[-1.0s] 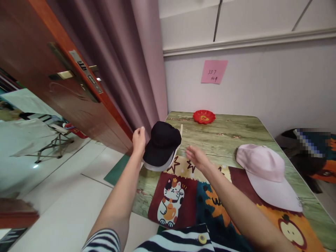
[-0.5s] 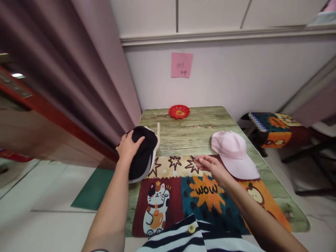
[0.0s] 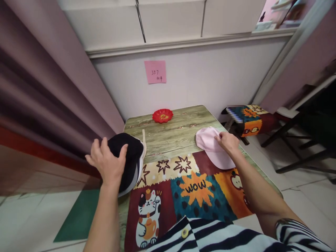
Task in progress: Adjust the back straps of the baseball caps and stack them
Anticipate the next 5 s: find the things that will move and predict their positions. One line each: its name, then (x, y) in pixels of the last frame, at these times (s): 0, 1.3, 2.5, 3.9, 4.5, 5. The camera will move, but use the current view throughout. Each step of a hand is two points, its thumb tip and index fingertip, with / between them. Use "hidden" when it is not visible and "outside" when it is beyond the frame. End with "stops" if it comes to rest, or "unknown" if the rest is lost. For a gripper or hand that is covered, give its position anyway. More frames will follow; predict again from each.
pink baseball cap: (213, 146) (185, 164) (180, 165) (181, 163) stops
left hand: (125, 144)/(106, 137) (185, 156)/(183, 159) (187, 163)/(187, 161) (185, 158)/(184, 157) stops
right hand: (216, 136)/(219, 138) (186, 156)/(185, 158) (186, 159)/(187, 164) (188, 154)/(186, 156) (187, 153)/(188, 156) (184, 155)/(185, 156)

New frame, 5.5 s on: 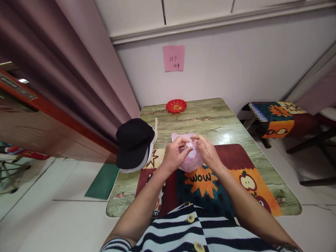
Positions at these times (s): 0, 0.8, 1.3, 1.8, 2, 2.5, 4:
pink baseball cap: (189, 153) (184, 163) (156, 173) (129, 145) (129, 148) (130, 146) (141, 142)
left hand: (192, 149)/(190, 145) (167, 138)/(166, 128) (123, 175)/(128, 159) (112, 129)/(106, 124) (137, 132)/(126, 118) (128, 126)/(129, 118) (142, 137)/(129, 126)
right hand: (196, 141)/(192, 144) (202, 159)/(208, 155) (169, 138)/(170, 133) unknown

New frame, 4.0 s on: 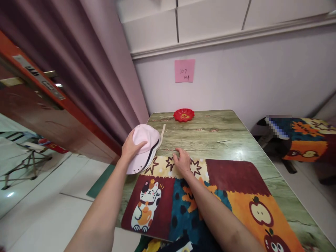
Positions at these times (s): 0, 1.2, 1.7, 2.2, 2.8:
left hand: (145, 141)/(135, 129) (170, 156)/(171, 159) (189, 125)/(197, 143) (187, 131)/(197, 150) (184, 131)/(195, 151)
right hand: (175, 154)/(175, 150) (182, 148)/(178, 151) (216, 126)/(211, 141) (217, 128)/(206, 145) (218, 129)/(207, 146)

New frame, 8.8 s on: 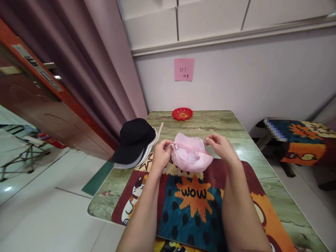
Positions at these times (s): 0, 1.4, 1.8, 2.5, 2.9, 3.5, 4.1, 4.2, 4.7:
left hand: (175, 146)/(174, 145) (182, 155)/(184, 153) (171, 147)/(171, 146) (173, 150)/(173, 150) (173, 150)/(172, 148) (172, 146)/(171, 146) (177, 149)/(173, 146) (177, 149)/(174, 144) (180, 151)/(177, 144)
right hand: (206, 139)/(206, 143) (194, 149)/(195, 150) (200, 132)/(200, 134) (203, 138)/(206, 142) (197, 146)/(204, 158) (188, 146)/(189, 145) (193, 138)/(192, 141) (193, 137)/(190, 139) (185, 153)/(190, 152)

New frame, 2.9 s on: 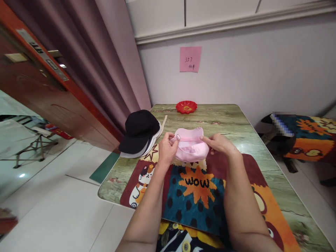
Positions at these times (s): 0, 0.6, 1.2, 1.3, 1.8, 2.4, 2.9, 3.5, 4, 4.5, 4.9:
left hand: (178, 141)/(176, 138) (177, 137)/(176, 136) (181, 139)/(178, 137) (181, 139)/(178, 135) (185, 142)/(182, 135) (182, 140)/(178, 134) (183, 140)/(179, 136) (184, 141)/(180, 136) stops
right hand: (201, 137)/(208, 150) (192, 138)/(193, 137) (199, 129)/(197, 132) (199, 127)/(195, 130) (190, 144)/(193, 143) (193, 135)/(189, 130) (190, 132)/(190, 135) (187, 134)/(187, 140) (186, 136)/(189, 144) stops

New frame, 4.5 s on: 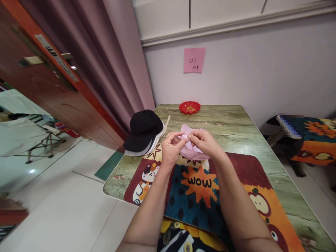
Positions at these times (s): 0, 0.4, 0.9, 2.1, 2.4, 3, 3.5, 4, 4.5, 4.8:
left hand: (189, 139)/(184, 134) (189, 140)/(185, 134) (189, 141)/(186, 135) (191, 142)/(186, 137) (191, 142)/(186, 137) (191, 143)/(186, 139) (185, 137)/(183, 142) (185, 138)/(182, 143) (179, 135)/(177, 139) (175, 135)/(174, 139)
right hand: (188, 137)/(191, 144) (189, 136)/(190, 143) (189, 138)/(191, 145) (189, 139)/(189, 142) (190, 140)/(190, 143) (187, 139)/(190, 144) (186, 138)/(187, 142) (183, 143)/(180, 138) (185, 142)/(182, 138) (187, 142)/(185, 139)

